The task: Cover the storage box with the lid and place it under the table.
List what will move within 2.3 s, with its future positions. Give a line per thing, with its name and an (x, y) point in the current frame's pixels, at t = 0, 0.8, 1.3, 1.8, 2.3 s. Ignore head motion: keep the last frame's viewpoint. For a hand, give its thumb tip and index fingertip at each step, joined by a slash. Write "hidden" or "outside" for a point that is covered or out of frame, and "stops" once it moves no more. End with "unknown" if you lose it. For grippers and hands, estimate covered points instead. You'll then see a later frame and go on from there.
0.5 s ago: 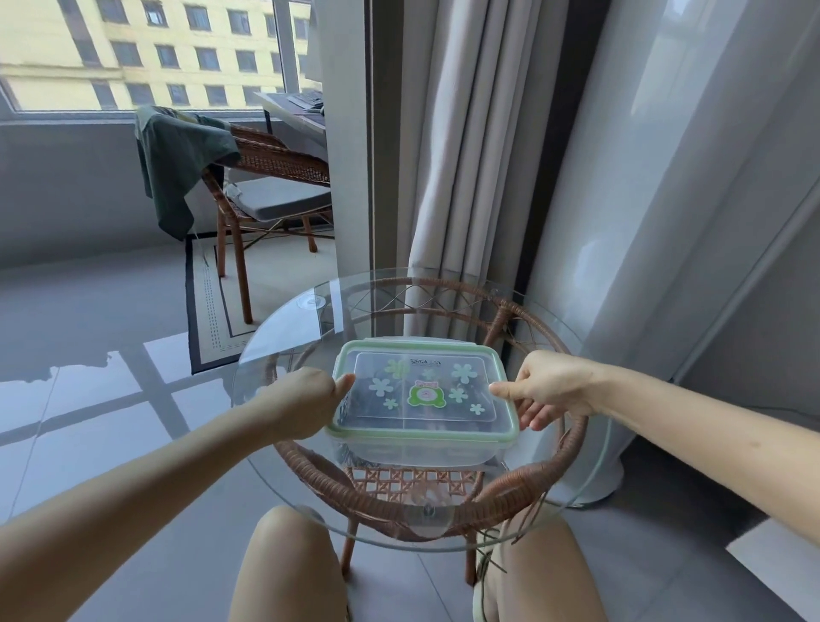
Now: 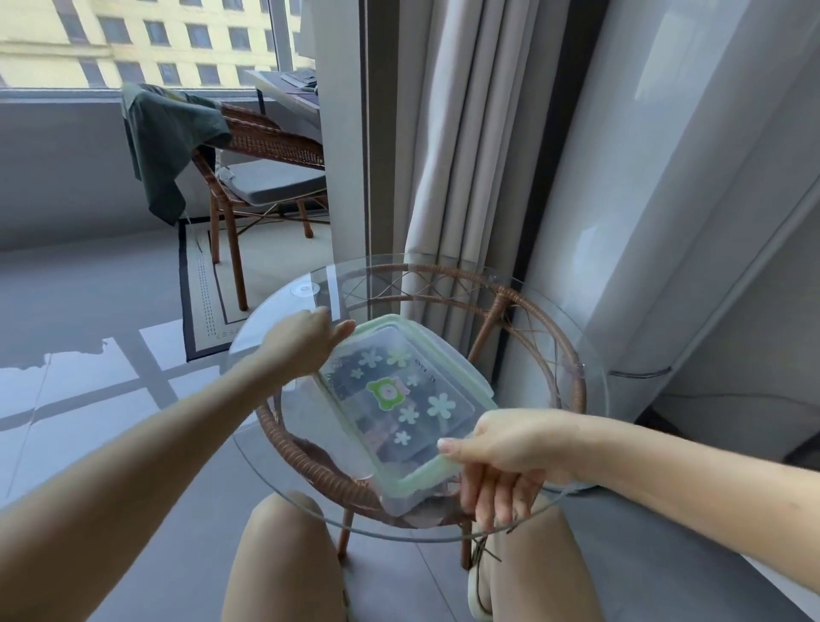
clear plastic storage box with green-rimmed flower lid: (400, 404) (396, 417) (317, 421) (42, 474) (258, 428)
left hand: (355, 314)/(326, 336) (333, 382)/(324, 447) (261, 473)/(242, 447) outside (218, 449)/(192, 453)
right hand: (436, 435)/(468, 499) (433, 390)/(420, 439) (359, 434)/(354, 495) (418, 386)/(424, 386) (460, 365)/(472, 351)

